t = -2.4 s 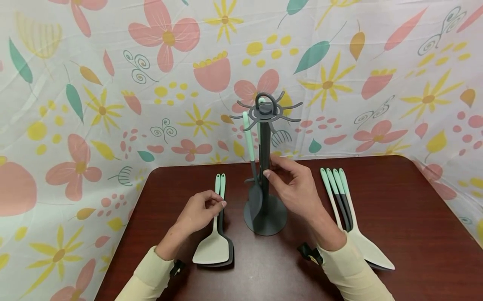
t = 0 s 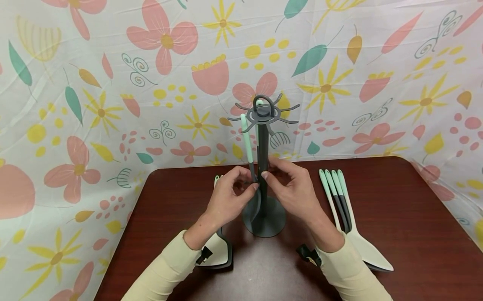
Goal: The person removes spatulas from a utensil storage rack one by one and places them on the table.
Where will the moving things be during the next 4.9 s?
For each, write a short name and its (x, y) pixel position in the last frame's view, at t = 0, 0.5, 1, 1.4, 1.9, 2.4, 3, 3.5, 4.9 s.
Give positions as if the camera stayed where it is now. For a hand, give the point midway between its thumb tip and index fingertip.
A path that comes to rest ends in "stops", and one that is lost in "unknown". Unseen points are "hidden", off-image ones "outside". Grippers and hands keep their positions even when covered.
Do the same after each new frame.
gray spatula with mint handle: (253, 175) (252, 175) (251, 175) (251, 175) (249, 175) (247, 175) (244, 175) (241, 175) (229, 176)
left hand: (263, 182) (262, 183) (261, 184) (261, 184) (261, 184) (259, 184) (257, 185) (254, 184) (241, 187)

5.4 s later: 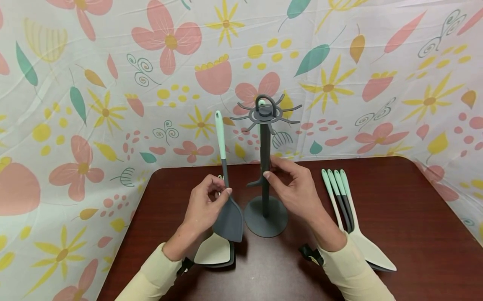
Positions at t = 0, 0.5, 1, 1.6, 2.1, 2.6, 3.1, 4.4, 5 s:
gray spatula with mint handle: (226, 178) (222, 182) (219, 187) (215, 194) (214, 201) (214, 206) (213, 210) (213, 218) (213, 219)
left hand: (236, 188) (232, 192) (229, 197) (224, 202) (223, 206) (222, 210) (222, 214) (221, 221) (221, 222)

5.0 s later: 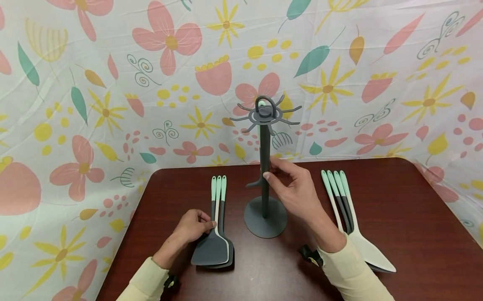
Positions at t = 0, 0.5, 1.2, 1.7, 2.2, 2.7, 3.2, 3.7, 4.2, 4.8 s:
left hand: (220, 223) (220, 224) (216, 219) (211, 197) (223, 188) (235, 180) (247, 172) (258, 163) (265, 159) (270, 161)

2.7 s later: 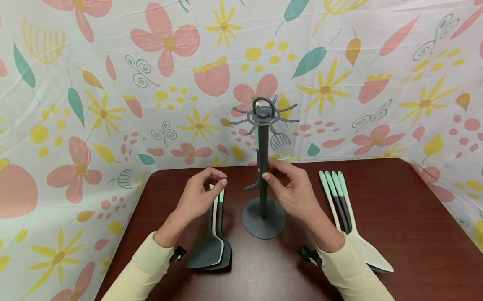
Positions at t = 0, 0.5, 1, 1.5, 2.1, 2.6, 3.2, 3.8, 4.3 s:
left hand: (234, 181) (246, 172) (256, 163) (263, 159) (268, 161) (268, 162) (266, 161) (262, 160) (262, 158)

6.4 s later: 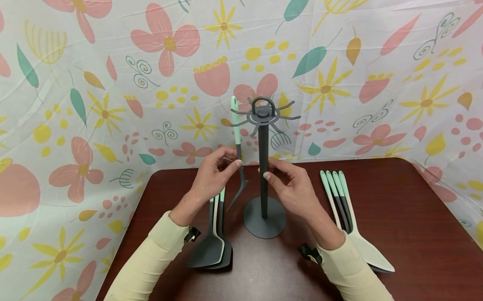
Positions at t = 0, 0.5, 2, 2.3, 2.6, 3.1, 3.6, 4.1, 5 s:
gray spatula with mint handle: (239, 159) (235, 161) (214, 175) (211, 178) (208, 182) (203, 189) (203, 200) (204, 207) (205, 215)
left hand: (249, 160) (244, 162) (223, 174) (220, 176) (216, 179) (211, 185) (212, 194) (212, 200) (213, 208)

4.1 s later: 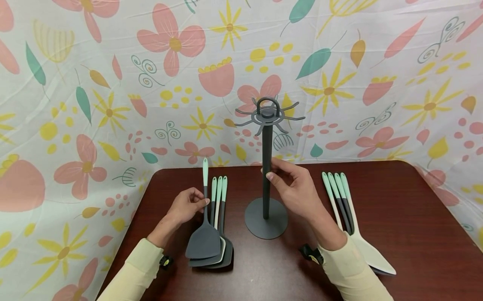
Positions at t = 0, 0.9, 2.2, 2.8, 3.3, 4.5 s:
gray spatula with mint handle: (205, 207) (207, 215) (207, 219) stops
left hand: (214, 200) (214, 208) (214, 212) (213, 211) (213, 211) (212, 201)
right hand: (272, 168) (272, 168) (273, 167) (273, 168) (273, 168) (294, 179)

